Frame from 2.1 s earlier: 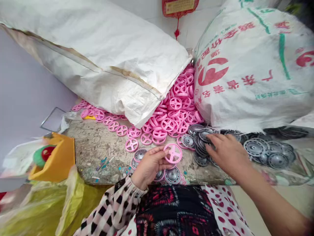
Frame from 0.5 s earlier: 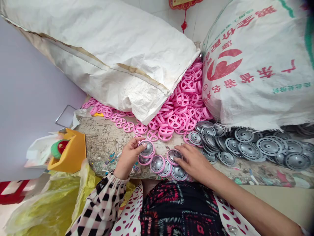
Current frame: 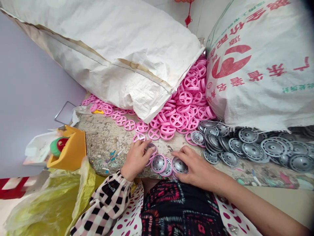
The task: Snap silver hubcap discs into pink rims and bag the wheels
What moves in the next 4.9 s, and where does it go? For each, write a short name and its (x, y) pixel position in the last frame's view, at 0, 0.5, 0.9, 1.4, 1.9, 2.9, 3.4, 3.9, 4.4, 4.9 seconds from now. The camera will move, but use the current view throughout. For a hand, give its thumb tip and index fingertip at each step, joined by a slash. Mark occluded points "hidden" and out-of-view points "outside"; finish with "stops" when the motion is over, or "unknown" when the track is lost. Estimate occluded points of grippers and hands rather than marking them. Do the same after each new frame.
pink spoked rim: (151, 148) (151, 145) (141, 152) (145, 157) (148, 157) hidden hidden hidden hidden hidden
silver hubcap disc: (150, 147) (151, 144) (140, 152) (144, 155) (147, 156) hidden hidden hidden hidden hidden
pink and silver wheel: (167, 168) (167, 168) (167, 168) (159, 169) hidden hidden hidden hidden hidden hidden
pink and silver wheel: (177, 173) (176, 171) (168, 164) (159, 162) hidden hidden hidden hidden hidden hidden
pink and silver wheel: (180, 165) (180, 169) (173, 162) (161, 161) (162, 159) hidden hidden hidden hidden hidden
stack of pink wheels: hidden hidden hidden hidden hidden (147, 174) (75, 207) (52, 215) hidden hidden
left hand: (153, 148)/(151, 141) (155, 150)/(152, 140) (144, 159)/(145, 146) (147, 165)/(148, 147) (148, 164)/(152, 152) (142, 169)/(147, 155) (69, 201)/(76, 185) (52, 205)/(51, 199) (135, 149)/(137, 143) (144, 145)/(139, 139)
right hand: (177, 172)/(171, 155) (179, 177)/(172, 160) (169, 170)/(163, 154) (160, 171)/(153, 154) (165, 175)/(156, 168) (153, 187)/(139, 163) (54, 233)/(76, 183) outside/(54, 215) (140, 211)/(133, 207) (197, 148)/(195, 142)

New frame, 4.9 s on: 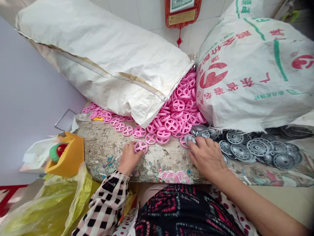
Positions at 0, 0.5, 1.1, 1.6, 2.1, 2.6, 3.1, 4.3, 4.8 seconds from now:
pink spoked rim: (141, 147) (161, 154) (172, 158) (167, 164) (162, 162) stops
silver hubcap disc: (190, 140) (175, 149) (172, 160) (167, 167) (162, 162) stops
silver hubcap disc: hidden hidden hidden hidden (215, 144) (183, 157) (181, 158) hidden (181, 157)
pink spoked rim: (151, 138) (151, 138) (151, 138) (151, 138) (151, 138) (151, 138) (151, 141) (174, 157) (142, 157)
silver hubcap disc: hidden hidden hidden hidden hidden hidden hidden (174, 159) (142, 156)
left hand: (142, 150)/(137, 144) (161, 151)/(161, 152) (173, 156)/(171, 155) (170, 164)/(171, 164) (160, 160)/(160, 154) (162, 147)/(163, 144) (151, 146)/(152, 146) (175, 155)/(169, 154) (143, 152)/(140, 149)
right hand: (191, 150)/(189, 145) (180, 147)/(178, 147) (174, 157)/(172, 153) (193, 155)/(189, 150) (217, 150)/(218, 146) (190, 167)/(185, 167) (183, 161)/(181, 153) (176, 156)/(173, 152) (209, 143)/(211, 139)

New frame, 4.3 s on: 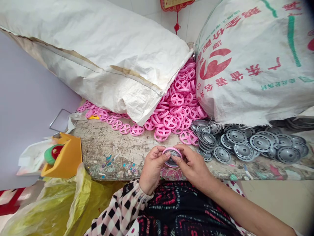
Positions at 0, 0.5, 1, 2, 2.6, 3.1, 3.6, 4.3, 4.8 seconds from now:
pink spoked rim: (172, 156) (140, 156) (141, 157) (145, 159) (145, 159) (145, 159) hidden hidden hidden
silver hubcap disc: (172, 159) (140, 156) (141, 156) (143, 157) hidden hidden hidden hidden hidden
pink spoked rim: (162, 132) (162, 132) (162, 132) (177, 149) (159, 150) (144, 155) (143, 154) (142, 152) (142, 152)
silver hubcap disc: hidden (209, 138) (210, 139) (177, 151) (159, 150) (144, 155) (143, 154) (142, 151) (142, 151)
pink spoked rim: hidden hidden hidden hidden hidden (162, 134) (162, 133) (179, 144) (173, 150)
silver hubcap disc: hidden hidden hidden hidden hidden (205, 139) (207, 136) (179, 146) (171, 152)
left hand: (173, 154)/(168, 153) (141, 151)/(138, 148) (160, 137)/(162, 133) (177, 150)/(177, 146) (164, 154)/(161, 144) (144, 154)/(145, 145) (167, 128)/(164, 131) (177, 144)/(179, 143) (176, 157)/(172, 148)
right hand: (174, 155)/(171, 151) (209, 140)/(211, 134) (205, 141)/(212, 134) (180, 149)/(177, 144) (182, 150)/(179, 143) (203, 141)/(205, 139) (208, 140)/(205, 137) (182, 147)/(183, 137) (177, 151)/(175, 144)

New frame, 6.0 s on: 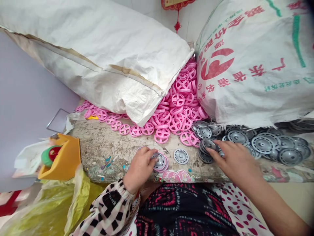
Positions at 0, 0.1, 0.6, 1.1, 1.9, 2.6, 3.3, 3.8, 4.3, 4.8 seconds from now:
silver hubcap disc: (181, 156) (181, 156) (181, 156) (181, 156) (180, 156) (180, 155) (183, 149) (177, 141) (175, 152) (181, 172)
pink spoked rim: (162, 134) (162, 134) (163, 135) (178, 144) (174, 156) (180, 173) stops
silver hubcap disc: (208, 146) (207, 146) (222, 139) (182, 146) (174, 160) (180, 172) stops
pink spoked rim: hidden hidden hidden hidden (166, 144) (166, 147) (166, 139) (173, 144) (175, 150) (181, 172)
left hand: (156, 159)/(158, 152) (156, 156)/(158, 149) (162, 137)/(162, 138) (175, 147)/(170, 144) (177, 156)/(173, 154) (161, 148)/(163, 146) (167, 146)/(167, 140) (169, 140)/(168, 140) (175, 151)/(169, 146) (168, 146)/(164, 139)
right hand: (209, 149)/(213, 142) (207, 149)/(210, 144) (226, 143)/(224, 140) (185, 145)/(185, 140) (176, 155)/(173, 152) (181, 165)/(181, 165) (187, 149)/(182, 144) (181, 141)/(180, 139) (177, 152)/(174, 144) (181, 165)/(176, 162)

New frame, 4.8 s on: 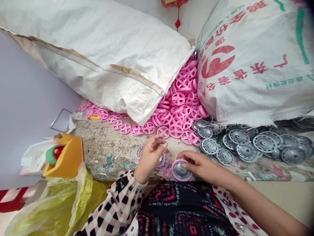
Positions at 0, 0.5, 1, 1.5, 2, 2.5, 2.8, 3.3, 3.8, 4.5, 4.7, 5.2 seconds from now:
silver hubcap disc: (181, 170) (180, 169) (178, 162) (183, 159) stops
pink spoked rim: (181, 170) (179, 169) (177, 162) (183, 159) stops
pink spoked rim: hidden (188, 136) (188, 136) (183, 133) (172, 138) (183, 148) (188, 149) (186, 153) (171, 145) (171, 145) (171, 145) hidden
silver hubcap disc: hidden hidden hidden hidden hidden (205, 145) (214, 140) (186, 155) (171, 145) (171, 144) (171, 144) hidden
pink spoked rim: (163, 132) (163, 132) (163, 132) (163, 132) (163, 132) (163, 132) (163, 132) (163, 132) (163, 132) (163, 133) (163, 133) (185, 147)
silver hubcap disc: hidden hidden hidden hidden hidden hidden hidden hidden hidden (206, 144) (207, 142) (186, 148)
left hand: (168, 145)/(165, 137) (157, 144)/(154, 138) (160, 144)/(160, 138) (166, 141)/(167, 137) (168, 140)/(167, 139) (178, 148)/(178, 145) (184, 150)/(183, 148) (189, 153)/(185, 149) (174, 144)/(174, 140) (162, 138)/(161, 138) (162, 138)/(164, 139) (187, 148)/(181, 143)
right hand: (181, 163)/(176, 161) (179, 176)/(171, 160) (176, 170)/(170, 153) (178, 132)/(179, 128) (195, 150)/(192, 143) (207, 152)/(204, 146) (220, 146)/(216, 142) (190, 155)/(188, 145) (201, 147)/(197, 139) (208, 150)/(204, 144) (211, 148)/(207, 143) (191, 147)/(192, 144)

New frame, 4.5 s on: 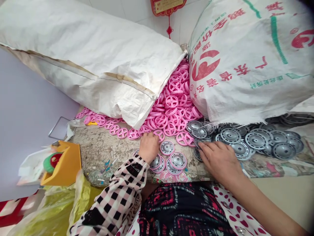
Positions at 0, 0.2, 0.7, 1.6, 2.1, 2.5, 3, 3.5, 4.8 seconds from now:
pink spoked rim: (158, 136) (158, 136) (177, 149) (175, 153) (164, 146) (168, 150) stops
silver hubcap disc: (200, 144) (200, 143) (178, 150) (175, 153) (164, 146) (167, 149) stops
pink spoked rim: hidden hidden hidden hidden hidden hidden (169, 127) (174, 136) (160, 150)
silver hubcap disc: hidden hidden (195, 125) (195, 125) (192, 127) (192, 126) (195, 128) (181, 133) (160, 150)
left hand: (158, 141)/(158, 141) (158, 141)/(160, 142) (179, 150)/(175, 145) (178, 150)/(171, 148) (165, 143)/(165, 139) (167, 135)/(170, 130) (168, 133)/(172, 131) (171, 133)/(171, 131) (161, 148)/(162, 144)
right hand: (202, 150)/(199, 144) (204, 148)/(201, 144) (184, 149)/(186, 146) (179, 156)/(176, 146) (192, 127)/(193, 123) (189, 127)/(194, 122) (196, 126)/(194, 120) (184, 130)/(184, 126) (200, 153)/(203, 150)

